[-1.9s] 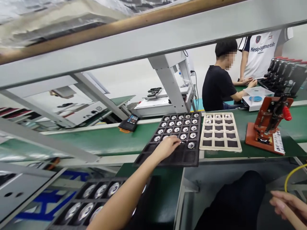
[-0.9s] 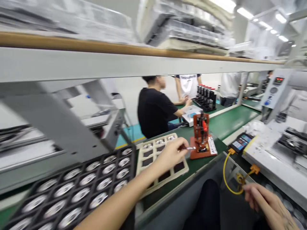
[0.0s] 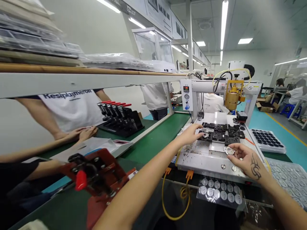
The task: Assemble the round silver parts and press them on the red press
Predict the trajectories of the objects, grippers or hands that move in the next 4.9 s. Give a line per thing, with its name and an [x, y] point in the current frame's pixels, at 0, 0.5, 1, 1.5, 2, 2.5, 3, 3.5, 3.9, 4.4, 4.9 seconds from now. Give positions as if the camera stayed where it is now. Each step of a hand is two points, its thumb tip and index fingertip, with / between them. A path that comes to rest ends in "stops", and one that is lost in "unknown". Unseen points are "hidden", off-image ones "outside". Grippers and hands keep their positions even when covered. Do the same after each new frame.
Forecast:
silver watch case: [229, 151] [220, 135] [199, 133] [160, 131] stops
silver watch case: [205, 135] [205, 128] [180, 138] [187, 189] [218, 211] [211, 208] [194, 198] [194, 200] [196, 201] [200, 206] [200, 205]
round silver case back: hidden hidden hidden hidden hidden [238, 186] [199, 189] [200, 193] [200, 196] [198, 199] [196, 197]
left hand: [129, 140]/[129, 133] [129, 135]/[128, 131] [113, 148]/[113, 139] [112, 180]/[111, 168] [127, 193]/[123, 178] [129, 215]/[124, 191] outside/[123, 205] outside/[124, 208] outside/[124, 208] outside/[126, 212] outside/[126, 210]
right hand: [151, 159]/[151, 153] [142, 141]/[143, 137] [128, 139]/[130, 139] [179, 157]/[182, 158] [173, 156]/[178, 158] [154, 181]/[155, 180] [141, 205]/[145, 204] [144, 210]/[150, 212] [143, 210]/[149, 215] [143, 210]/[149, 218] [139, 209]/[144, 217]

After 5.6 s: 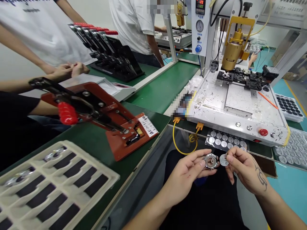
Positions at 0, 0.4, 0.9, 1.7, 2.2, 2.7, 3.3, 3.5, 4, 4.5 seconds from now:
silver watch case: [211, 161] [210, 161] [209, 160] [210, 158] [210, 157] [191, 141] [156, 100] [150, 91] [139, 94] [127, 94]
silver watch case: hidden hidden hidden hidden hidden [128, 102] [128, 102] [128, 102] [137, 98] [115, 105]
round silver case back: [224, 160] [223, 160] [211, 161] [211, 160] [210, 157] [191, 141] [156, 100] [150, 90] [139, 94] [127, 93]
red-handled press lever: [68, 113] [68, 113] [68, 113] [68, 113] [68, 113] [68, 113] [126, 69] [111, 1] [114, 34] [114, 34]
left hand: [132, 162]/[136, 153] [132, 163]/[136, 153] [135, 165]/[139, 154] [138, 167]/[141, 156] [134, 167]/[136, 152] [124, 161]/[120, 161] [13, 102]/outside unknown
right hand: [150, 158]/[153, 164] [150, 159]/[152, 167] [141, 162]/[144, 169] [141, 162]/[144, 168] [137, 164]/[134, 161] [122, 168]/[116, 153] [91, 146]/[87, 133] [77, 140]/[77, 129] [67, 137]/[65, 132] unknown

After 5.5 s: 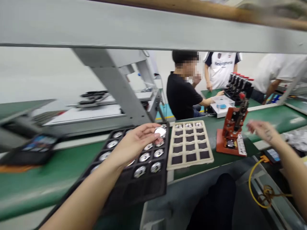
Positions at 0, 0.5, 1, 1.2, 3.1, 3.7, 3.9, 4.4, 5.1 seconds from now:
silver watch case: [160, 132] [140, 141] [156, 153] hidden hidden hidden hidden hidden hidden
silver watch case: [199, 125] [199, 125] [199, 125] [199, 125] outside hidden hidden hidden hidden
red-handled press lever: [242, 96] [232, 121] [217, 156] stops
left hand: [89, 136]/[87, 130] [48, 172]/[48, 172] [79, 165]/[80, 167] [124, 170]/[124, 170] [155, 149]/[157, 151] outside outside [297, 181]/[301, 174] [302, 167]/[306, 154]

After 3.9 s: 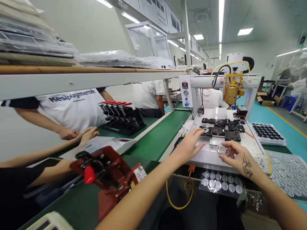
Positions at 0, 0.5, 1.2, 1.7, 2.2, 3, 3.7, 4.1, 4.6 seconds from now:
silver watch case: [205, 130] [209, 127] [178, 126] [196, 171] [275, 225] [257, 210] [217, 200] [207, 197] [205, 196]
silver watch case: [222, 149] [235, 133] [200, 126] [156, 129] stops
round silver case back: hidden hidden hidden hidden [275, 209] [250, 202] [228, 196] [218, 197] [201, 194]
left hand: [130, 146]/[131, 135] [129, 135]/[129, 131] [112, 137]/[111, 129] [121, 170]/[121, 157] [158, 209]/[163, 197] [157, 201]/[159, 191] [146, 210]/[142, 193] [133, 199]/[138, 193] [133, 204]/[139, 195]
right hand: [143, 157]/[144, 148] [151, 141]/[152, 135] [128, 134]/[130, 134] [179, 159]/[182, 157] [167, 186]/[163, 186] [174, 199]/[172, 200] [154, 195]/[156, 200] [153, 199]/[157, 210] [144, 201]/[149, 211]

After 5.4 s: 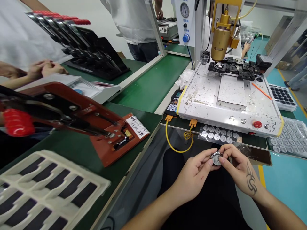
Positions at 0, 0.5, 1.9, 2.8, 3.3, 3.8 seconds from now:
silver watch case: [216, 158] [216, 157] [155, 94] [124, 89] [105, 92] [105, 92]
silver watch case: hidden hidden [127, 104] [121, 94] [85, 113] [76, 109]
round silver case back: hidden hidden hidden [115, 95] [68, 117] [26, 123]
round silver case back: [217, 160] [217, 156] [155, 94] [124, 89] [104, 92] [104, 92]
red-handled press lever: [18, 123] [18, 123] [105, 31] outside outside [66, 29]
right hand: [144, 159]/[148, 166] [141, 160]/[142, 157] [76, 142]/[70, 131] [54, 142]/[51, 137] [8, 114]/[39, 120] unknown

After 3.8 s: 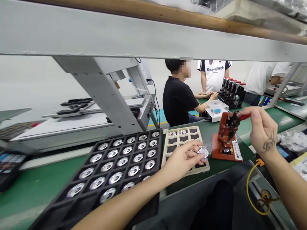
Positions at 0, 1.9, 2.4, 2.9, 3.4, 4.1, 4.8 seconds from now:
silver watch case: [203, 153] [131, 155] hidden hidden hidden hidden hidden
silver watch case: [183, 132] [183, 132] [199, 138] outside hidden hidden hidden
red-handled press lever: [246, 115] outside stops
left hand: [131, 158]/[128, 150] [22, 199]/[18, 195] [109, 135]/[107, 133] [141, 149]/[140, 148] [268, 223]/outside [282, 181]/[284, 174] [283, 172]/[284, 158]

